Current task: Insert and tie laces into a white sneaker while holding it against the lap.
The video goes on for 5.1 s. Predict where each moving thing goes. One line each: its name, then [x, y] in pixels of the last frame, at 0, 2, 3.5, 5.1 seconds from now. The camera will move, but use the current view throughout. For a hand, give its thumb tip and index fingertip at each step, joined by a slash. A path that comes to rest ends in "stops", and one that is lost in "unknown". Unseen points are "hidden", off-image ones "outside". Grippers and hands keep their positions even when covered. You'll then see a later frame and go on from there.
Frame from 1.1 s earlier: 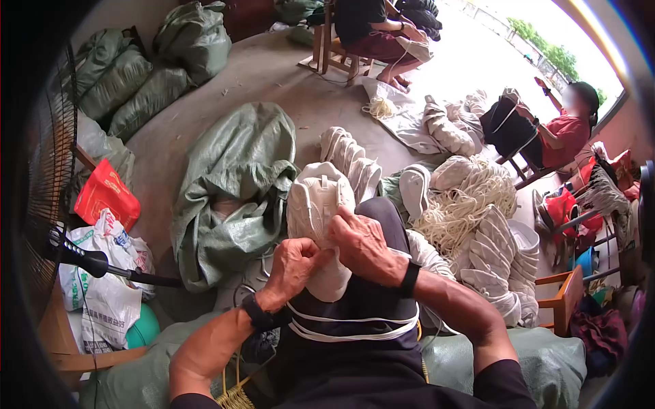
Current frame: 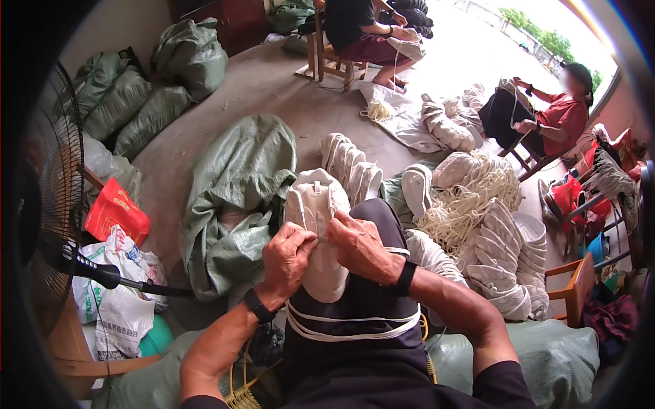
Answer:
white shoelace: [319, 239] [326, 227] [323, 247] [349, 225]
right hand: [337, 242]/[336, 236] [599, 231]/[597, 226] [350, 295]/[352, 288] unknown

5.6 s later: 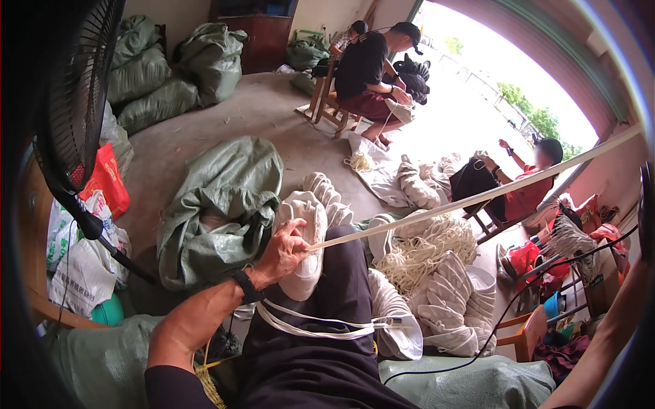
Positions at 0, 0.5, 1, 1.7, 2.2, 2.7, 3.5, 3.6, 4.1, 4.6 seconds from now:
white shoelace: [325, 244] [308, 240] [311, 253] [310, 241] [305, 242] [314, 240] [314, 250] [314, 251] [310, 252] [309, 244]
left hand: [310, 257]/[308, 249] [279, 230]/[285, 232] [291, 259]/[292, 242] [231, 222]/[234, 226] [267, 244]/[269, 231] [289, 227]/[287, 226] [306, 246]/[301, 214] [304, 249]/[301, 217] [306, 249]/[305, 220] [304, 249]/[306, 235]

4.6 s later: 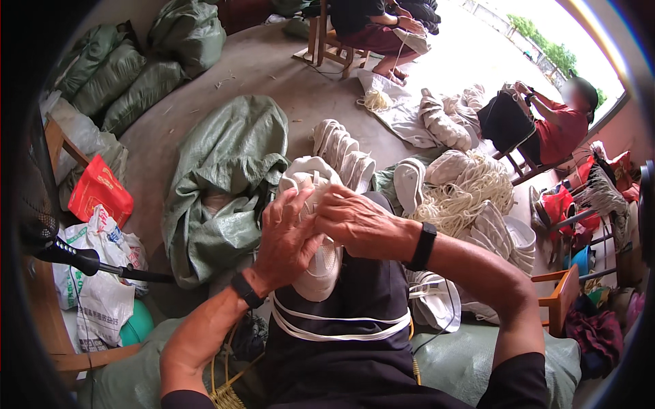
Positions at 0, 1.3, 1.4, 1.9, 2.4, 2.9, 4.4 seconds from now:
white shoelace: [320, 231] [335, 246] [337, 248] [338, 247] [336, 245] [336, 241] [334, 221]
left hand: [317, 236]/[316, 217] [319, 243]/[315, 228] [319, 242]/[320, 231] [324, 242]/[323, 236] [322, 243]/[321, 238] [325, 246]/[322, 240] [325, 240]/[320, 221]
right hand: [333, 239]/[323, 230] [322, 200]/[333, 203] [338, 155]/[337, 172] [337, 165]/[339, 182] [331, 179]/[323, 181] [375, 119]/[372, 126] [619, 220]/[616, 213]

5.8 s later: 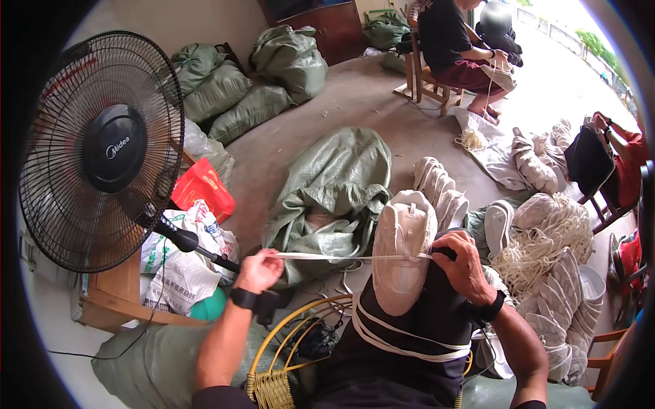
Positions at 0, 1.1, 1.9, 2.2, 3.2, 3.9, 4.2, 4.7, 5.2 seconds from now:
white shoelace: [399, 257] [402, 257] [401, 259] [395, 258] [394, 263] [392, 264] [388, 265] [386, 271] [384, 272]
left hand: [264, 250]/[266, 250] [112, 349]/[112, 344] [328, 243]/[330, 249] [383, 256]/[380, 260] [389, 263]/[383, 264] [387, 257]/[394, 245] [381, 264]/[389, 246] [382, 263]/[385, 250] [388, 264]/[386, 255]
right hand: [435, 259]/[436, 246] [440, 247]/[441, 243] [421, 268]/[418, 251] [413, 287]/[402, 263] [414, 287]/[399, 265] [409, 265]/[401, 258] [404, 260]/[393, 258] [396, 261]/[397, 261] [394, 259]/[395, 258]

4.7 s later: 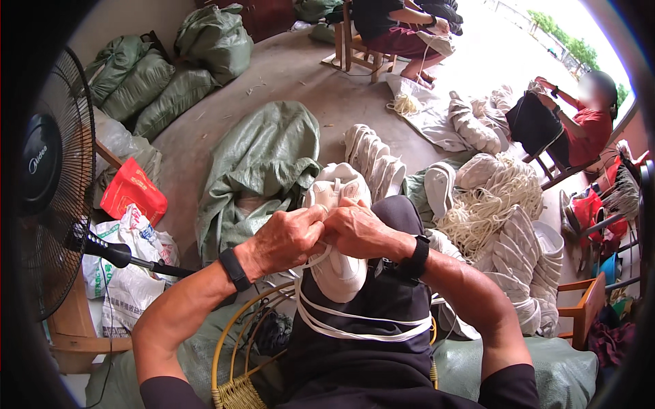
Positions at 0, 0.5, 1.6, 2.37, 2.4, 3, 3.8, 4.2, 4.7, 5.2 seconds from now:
white shoelace: [323, 253] [321, 254] [351, 231] [355, 234] [354, 234] [372, 227] [340, 232] [333, 233] stops
left hand: [318, 245]/[318, 231] [323, 246]/[319, 236] [321, 244]/[315, 242] [332, 247]/[324, 223] [332, 247]/[324, 223] [364, 221]/[363, 210] [168, 213]/[174, 212] [158, 245]/[159, 241] [100, 278]/[102, 274] [100, 283]/[102, 269]
right hand: [333, 240]/[333, 240] [331, 237]/[331, 237] [588, 165]/[589, 166] [625, 243]/[625, 242] [628, 240]/[627, 239] [549, 130]/[546, 128] [613, 196]/[610, 193] [492, 170]/[481, 160] [370, 230]/[373, 232] [363, 226]/[369, 228]

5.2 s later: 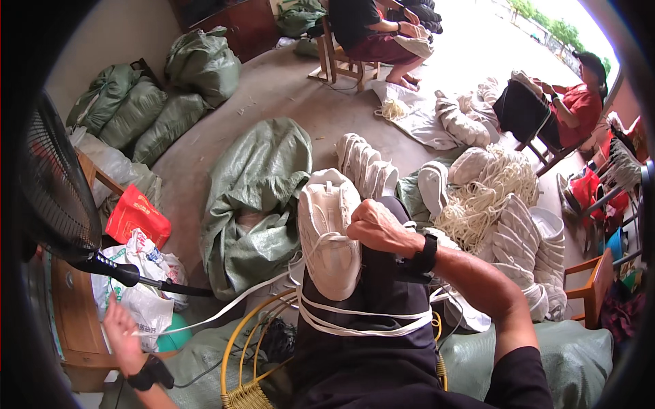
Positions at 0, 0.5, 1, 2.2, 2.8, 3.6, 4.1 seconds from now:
white sneaker: [330, 233] [317, 218] [317, 218] [326, 232] [332, 234] [330, 243] [330, 243]
white shoelace: [327, 237] [323, 239] [305, 249] [331, 237] [337, 244] [330, 242] [325, 243]
left hand: [111, 300]/[112, 288] [284, 239]/[293, 235] [304, 251]/[301, 249] [316, 237]/[311, 238] [322, 243]/[317, 241] [320, 194]/[317, 200] [317, 196]/[314, 203]
right hand: [355, 229]/[361, 231] [307, 273]/[302, 264] [314, 244]/[320, 242] [356, 232]/[349, 217] [355, 238]/[360, 235] [318, 185]/[323, 185] [343, 225]/[341, 223]

